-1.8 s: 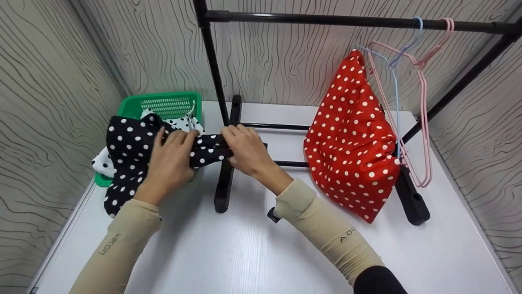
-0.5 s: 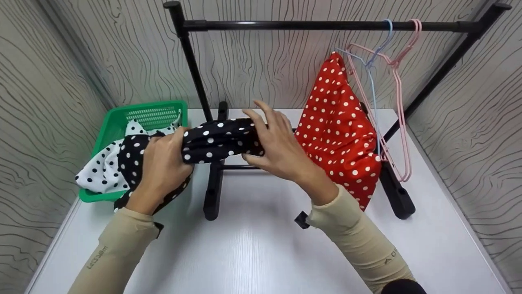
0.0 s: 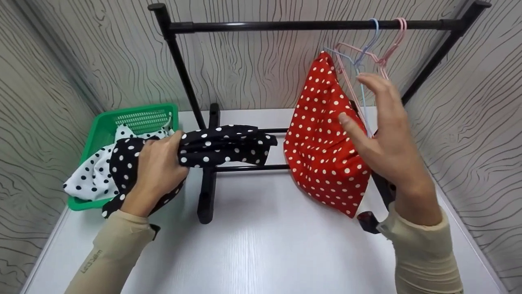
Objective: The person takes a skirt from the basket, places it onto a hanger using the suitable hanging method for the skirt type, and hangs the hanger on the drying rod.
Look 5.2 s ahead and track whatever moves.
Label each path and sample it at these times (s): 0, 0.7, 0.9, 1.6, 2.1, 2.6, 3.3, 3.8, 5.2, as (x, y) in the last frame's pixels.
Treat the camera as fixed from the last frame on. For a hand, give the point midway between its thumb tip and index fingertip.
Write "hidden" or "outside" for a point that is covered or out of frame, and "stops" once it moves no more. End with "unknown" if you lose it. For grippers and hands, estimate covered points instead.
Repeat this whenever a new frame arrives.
pink wire hanger: (378, 94) (378, 94) (382, 106) (386, 106) (393, 108) (389, 107) (388, 108) (386, 106) (390, 103)
right hand: (353, 105) (394, 113) (396, 116) (415, 128) (423, 130) (409, 127) (394, 98) (395, 84) (395, 68)

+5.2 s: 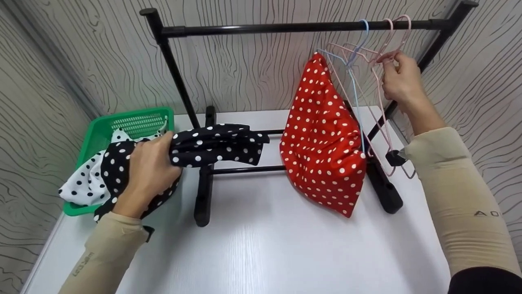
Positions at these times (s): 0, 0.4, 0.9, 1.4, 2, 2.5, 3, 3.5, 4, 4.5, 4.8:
pink wire hanger: (382, 102) (395, 101) (415, 111) (418, 137) (419, 149) (421, 157) (427, 170) (434, 193) (421, 201) (402, 200) (378, 199)
right hand: (387, 68) (401, 64) (425, 77) (429, 106) (429, 126) (434, 138) (441, 159) (457, 184) (438, 189) (425, 189) (394, 192)

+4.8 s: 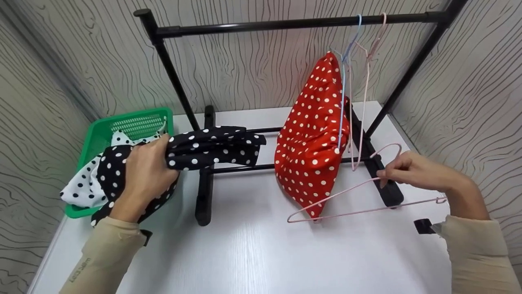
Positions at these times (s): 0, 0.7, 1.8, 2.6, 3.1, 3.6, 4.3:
black polka-dot skirt: (173, 155) (173, 156) (177, 156) (182, 157) (195, 158) (209, 168) (218, 196)
pink wire hanger: (375, 195) (346, 188) (333, 181) (293, 174) (263, 168) (245, 165) (248, 164)
left hand: (176, 164) (176, 165) (179, 166) (181, 168) (195, 168) (221, 167) (247, 163)
right hand: (391, 188) (361, 182) (341, 167) (301, 159) (277, 151) (256, 151) (254, 146)

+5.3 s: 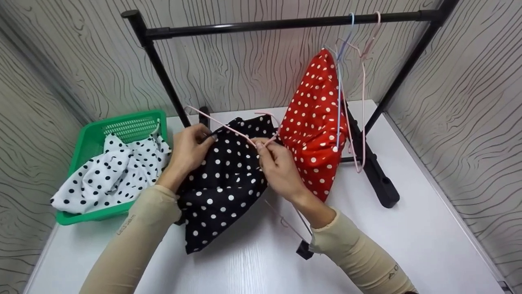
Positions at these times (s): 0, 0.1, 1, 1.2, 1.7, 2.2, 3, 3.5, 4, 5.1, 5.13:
black polka-dot skirt: (223, 181) (227, 186) (225, 189) (228, 188) (224, 185) (225, 180) (221, 192) (231, 199) (232, 206) (244, 205) (244, 205)
pink wire hanger: (251, 165) (251, 165) (263, 170) (264, 170) (266, 167) (275, 153) (274, 149) (273, 151) (272, 153) (273, 148) (273, 148)
left hand: (221, 143) (229, 148) (209, 138) (214, 134) (199, 129) (207, 126) (199, 146) (203, 163) (202, 175) (214, 177) (213, 177)
right hand: (259, 150) (259, 150) (272, 154) (275, 153) (282, 152) (295, 139) (293, 131) (285, 129) (285, 134) (278, 133) (278, 133)

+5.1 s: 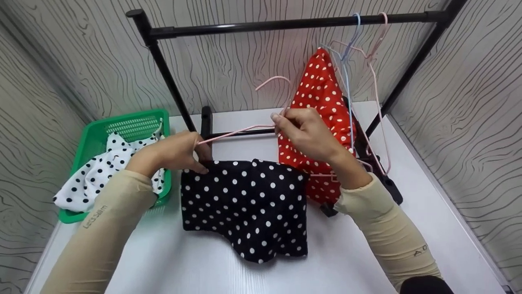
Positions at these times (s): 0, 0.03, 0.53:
left hand: (216, 177) (216, 177) (206, 182)

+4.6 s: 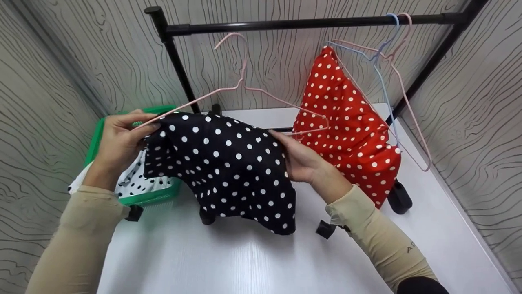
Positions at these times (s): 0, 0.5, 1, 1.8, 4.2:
black polka-dot skirt: (226, 166) (241, 154) (230, 144) (244, 164) (236, 152)
pink wire hanger: (238, 106) (244, 114) (232, 77) (244, 102) (219, 87)
left hand: (167, 128) (174, 135) (162, 123) (174, 136) (149, 139)
right hand: (272, 143) (279, 137) (280, 134) (290, 111) (308, 121)

